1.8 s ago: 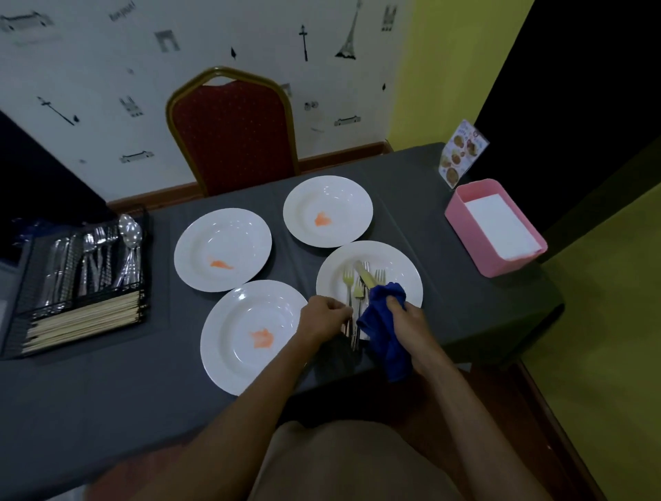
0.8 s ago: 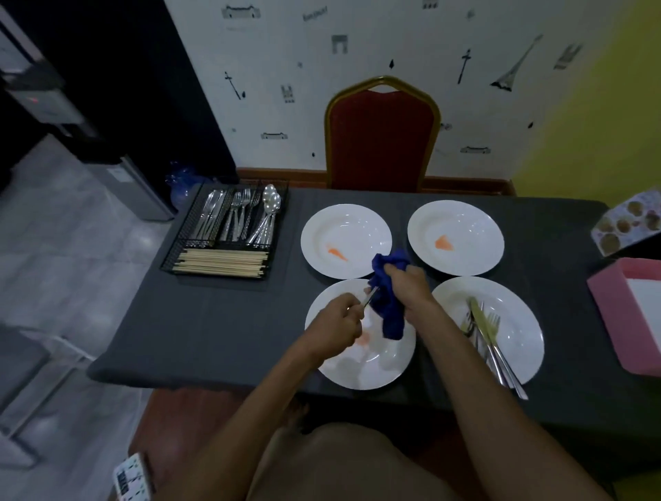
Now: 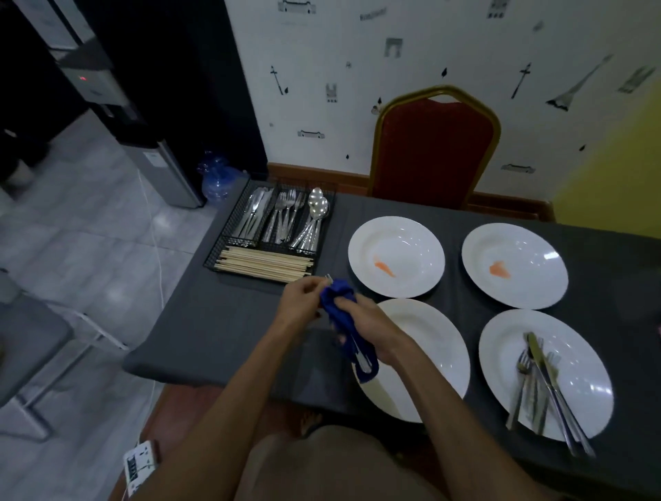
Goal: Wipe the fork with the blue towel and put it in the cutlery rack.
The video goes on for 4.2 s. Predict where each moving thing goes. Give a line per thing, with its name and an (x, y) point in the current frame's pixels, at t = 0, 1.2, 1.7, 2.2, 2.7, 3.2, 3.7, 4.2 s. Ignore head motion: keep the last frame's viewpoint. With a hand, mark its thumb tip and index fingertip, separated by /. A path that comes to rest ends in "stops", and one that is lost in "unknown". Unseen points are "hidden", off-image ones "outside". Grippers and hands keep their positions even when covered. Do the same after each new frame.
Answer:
blue towel: (346, 322) (326, 261) (376, 278) (498, 367) (564, 415) (525, 369) (485, 327) (424, 313)
metal fork: (346, 322) (281, 209) hidden hidden hidden hidden hidden hidden
metal fork: (518, 388) (518, 388) (518, 388) (519, 390) (519, 392) (546, 339) (503, 305) (431, 286)
left hand: (329, 282)/(334, 289) (282, 203)/(282, 212) (333, 228)/(340, 231) (473, 355)/(478, 363) (530, 400)/(509, 393) (529, 371)/(538, 377) (485, 338)/(493, 347) (420, 322)/(427, 334)
right hand: (335, 300)/(330, 305) (324, 244)/(318, 248) (374, 254)/(370, 259) (501, 344)/(494, 344) (567, 384)/(555, 391) (527, 348)/(516, 347) (483, 311)/(474, 316) (427, 298)/(417, 301)

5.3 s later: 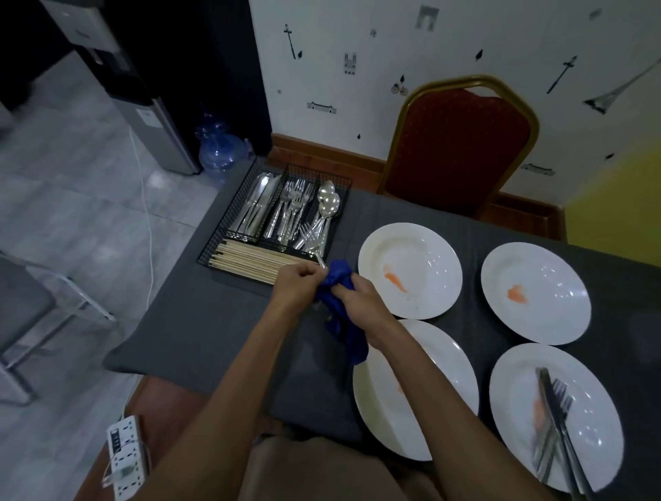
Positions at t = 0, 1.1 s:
blue towel: (341, 310) (367, 310)
left hand: (324, 273)/(325, 278) (326, 236)/(329, 232)
right hand: (330, 286)/(326, 284) (362, 278)/(355, 289)

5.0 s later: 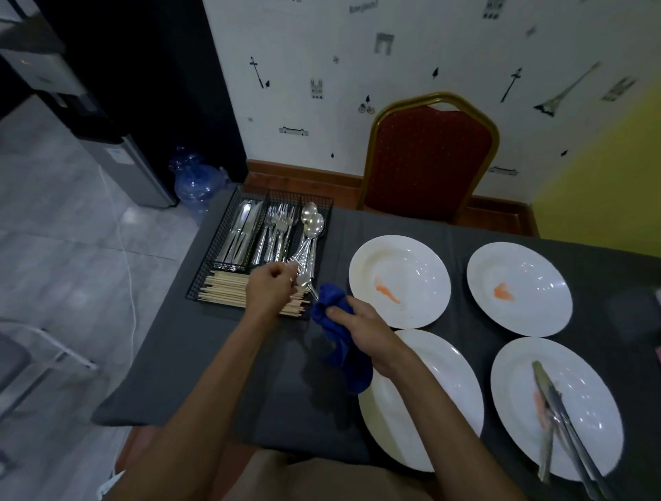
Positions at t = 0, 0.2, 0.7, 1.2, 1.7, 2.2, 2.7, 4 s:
blue towel: (342, 337) (324, 319) (336, 304) (357, 314) (452, 374) (576, 473) outside (457, 368)
metal fork: (304, 278) (295, 263) (277, 227) hidden hidden hidden hidden hidden
metal fork: (547, 440) (547, 440) (547, 440) (547, 440) (547, 440) (539, 423) (531, 405) (446, 339)
left hand: (295, 263)/(298, 277) (312, 278)/(311, 283) (280, 227)/(278, 236) (298, 244)/(302, 243) (430, 333)/(433, 331) (538, 420)/(537, 424) (530, 428)/(514, 427) (426, 365)/(438, 382)
right hand: (326, 308)/(321, 309) (315, 291)/(309, 294) (327, 279)/(323, 285) (353, 285)/(349, 292) (453, 336)/(442, 348) (586, 437)/(571, 440) (619, 471)/(599, 471) (480, 337)/(463, 349)

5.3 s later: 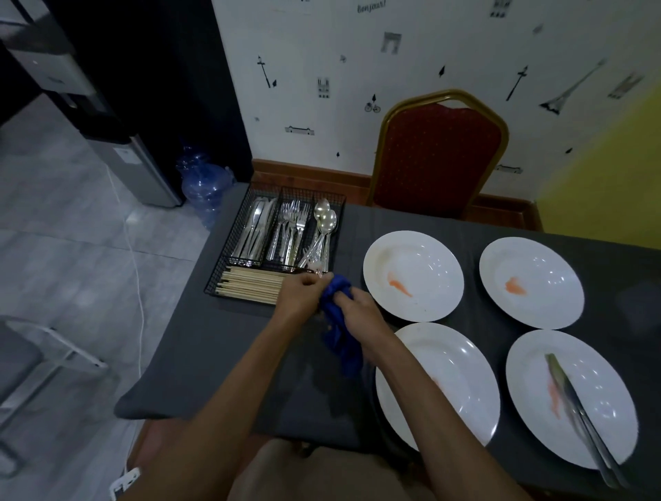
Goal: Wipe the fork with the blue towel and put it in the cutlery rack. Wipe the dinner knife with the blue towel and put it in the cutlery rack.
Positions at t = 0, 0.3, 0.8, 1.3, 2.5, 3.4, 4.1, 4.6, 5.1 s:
blue towel: (340, 323) (333, 325) (362, 328) (373, 334) outside (604, 430) (649, 425) (580, 412) (519, 391)
metal fork: (319, 268) (292, 252) (284, 229) hidden hidden hidden hidden hidden hidden
metal dinner knife: (585, 417) (585, 417) (585, 417) (585, 417) (592, 422) (640, 415) (616, 400) (577, 392) (494, 330)
left hand: (328, 274)/(328, 289) (300, 255)/(297, 261) (292, 234)/(277, 238) (335, 270)/(337, 269) (596, 441)/(570, 434) (615, 454)/(615, 469) (585, 420)/(588, 448) (554, 349)/(555, 365) (492, 324)/(487, 341)
right hand: (330, 294)/(324, 300) (325, 299)/(322, 303) (361, 301)/(354, 305) (375, 303)/(366, 309) outside/(645, 485) (615, 425)/(590, 421) outside (586, 370)/(564, 383) (515, 353)/(497, 363)

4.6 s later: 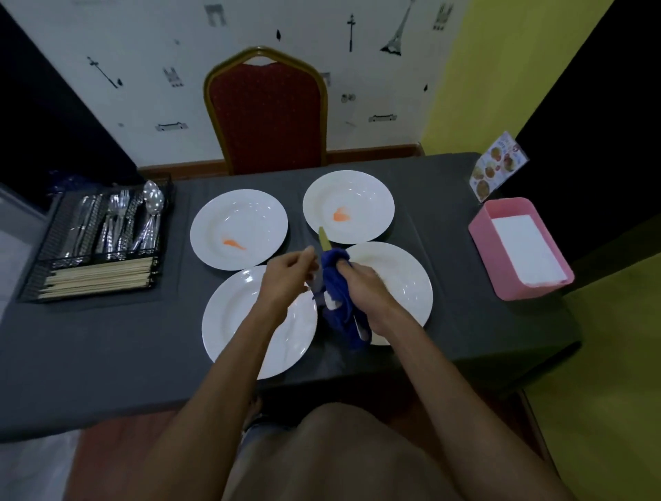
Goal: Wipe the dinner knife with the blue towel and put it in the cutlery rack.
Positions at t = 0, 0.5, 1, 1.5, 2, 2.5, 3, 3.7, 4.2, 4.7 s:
blue towel: (341, 296) (282, 294) (181, 275) (145, 282) (94, 264) (91, 246) (118, 252) (275, 305) (401, 317) (420, 317)
metal dinner knife: (340, 281) (257, 249) (166, 243) (113, 217) (49, 212) (45, 202) hidden hidden hidden hidden
left hand: (310, 250)/(318, 264) (258, 245)/(256, 261) (169, 229)/(181, 247) (133, 233)/(137, 249) (80, 230)/(84, 235) (51, 225)/(61, 229) (77, 219)/(89, 219) (254, 271)/(263, 274) (380, 306)/(381, 319) (408, 320)/(392, 318)
right hand: (339, 260)/(327, 277) (270, 262)/(263, 277) (174, 256)/(174, 262) (127, 249)/(126, 266) (78, 238)/(75, 252) (81, 224)/(80, 234) (109, 231)/(109, 240) (273, 274)/(267, 286) (405, 301)/(399, 307) (424, 302)/(422, 307)

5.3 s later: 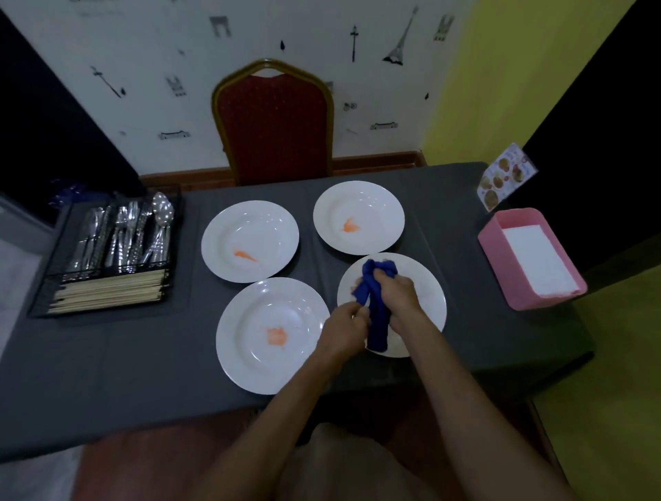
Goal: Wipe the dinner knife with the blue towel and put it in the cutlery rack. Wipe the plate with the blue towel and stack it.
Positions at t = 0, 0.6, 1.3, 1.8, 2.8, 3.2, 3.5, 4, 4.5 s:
blue towel: (374, 300) (304, 290) (256, 281) (208, 309) (113, 271) (135, 273) (144, 278) (199, 291) (286, 330)
metal dinner knife: (362, 281) (319, 253) (267, 277) (179, 262) (82, 229) (77, 231) (89, 230) hidden hidden
left hand: (365, 308)/(372, 320) (292, 298)/(298, 311) (217, 273)/(230, 288) (157, 251)/(161, 257) (92, 243)/(87, 254) (75, 249)/(80, 256) (80, 248)/(87, 250) (169, 284)/(175, 278) (227, 336)/(218, 326)
right hand: (373, 276)/(366, 282) (310, 264)/(311, 271) (252, 254)/(248, 265) (189, 280)/(184, 285) (95, 250)/(92, 258) (123, 251)/(120, 258) (132, 251)/(134, 263) (190, 258)/(201, 267) (284, 298)/(280, 313)

